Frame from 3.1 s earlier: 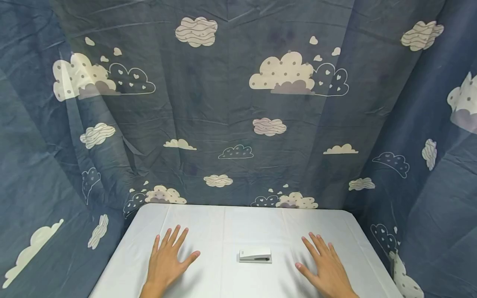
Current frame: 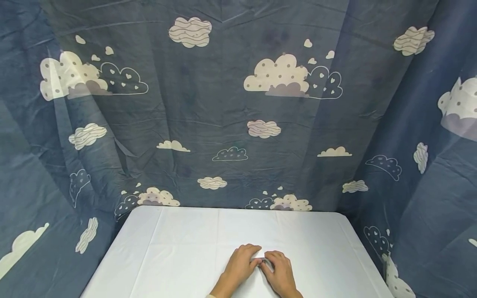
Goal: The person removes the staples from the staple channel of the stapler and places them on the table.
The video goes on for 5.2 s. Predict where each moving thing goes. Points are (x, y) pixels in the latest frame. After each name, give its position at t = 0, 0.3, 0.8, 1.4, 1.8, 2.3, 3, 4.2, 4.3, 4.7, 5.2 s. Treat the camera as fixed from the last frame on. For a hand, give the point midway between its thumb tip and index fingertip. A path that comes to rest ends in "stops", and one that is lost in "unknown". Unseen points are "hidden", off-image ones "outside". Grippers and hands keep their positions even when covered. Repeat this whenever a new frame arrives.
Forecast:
white stapler: (257, 258) (257, 258) (256, 257) (250, 258) (248, 258) (245, 257) (241, 257) stops
left hand: (268, 252) (268, 252) (264, 247) (256, 243) (250, 241) (241, 240) (227, 243) (219, 251) (219, 250) (220, 246) (234, 248)

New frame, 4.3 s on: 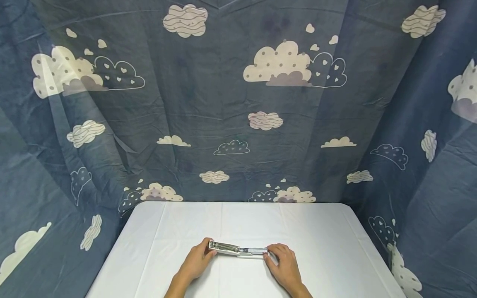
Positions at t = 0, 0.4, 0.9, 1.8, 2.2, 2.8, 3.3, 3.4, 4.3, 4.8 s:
white stapler: (241, 251) (241, 251) (242, 251) (248, 252) (250, 253) (249, 254) (251, 256) (251, 256) (251, 254) (243, 253)
silver staple strip: (253, 250) (253, 250) (253, 250) (253, 250) (253, 250) (252, 252) (253, 251) (253, 251) (254, 248) (243, 241)
left hand: (223, 245) (224, 240) (238, 243) (253, 247) (255, 250) (255, 253) (257, 251) (257, 250) (257, 245) (248, 239)

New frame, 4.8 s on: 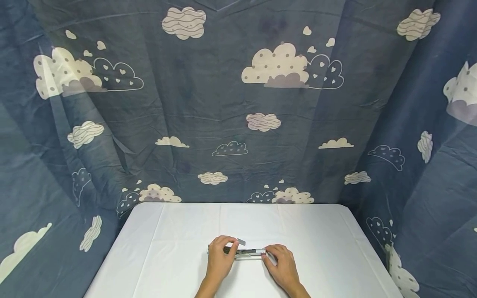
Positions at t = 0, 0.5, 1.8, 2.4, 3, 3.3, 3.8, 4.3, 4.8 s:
silver staple strip: (241, 242) (228, 237) (199, 241) (197, 249) (198, 252) stops
left hand: (246, 240) (231, 236) (202, 238) (200, 245) (201, 249) stops

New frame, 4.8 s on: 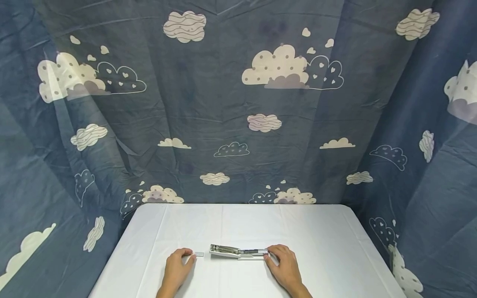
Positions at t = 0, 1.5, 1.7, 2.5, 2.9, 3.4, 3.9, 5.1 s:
white stapler: (241, 253) (243, 254) (244, 254) (254, 255) (221, 252) stops
left hand: (202, 252) (243, 246) (248, 248) (257, 251) (263, 251) stops

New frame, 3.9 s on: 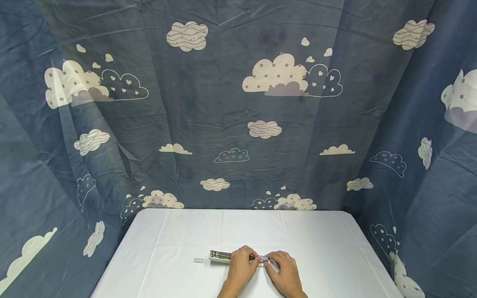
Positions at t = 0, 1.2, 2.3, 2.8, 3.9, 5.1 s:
white stapler: (222, 257) (222, 257) (253, 261) (244, 259) stops
silver staple strip: (263, 257) (263, 257) (252, 254) (244, 250) (223, 247) (192, 255)
left hand: (265, 255) (265, 255) (256, 253) (248, 248) (225, 247) (195, 253)

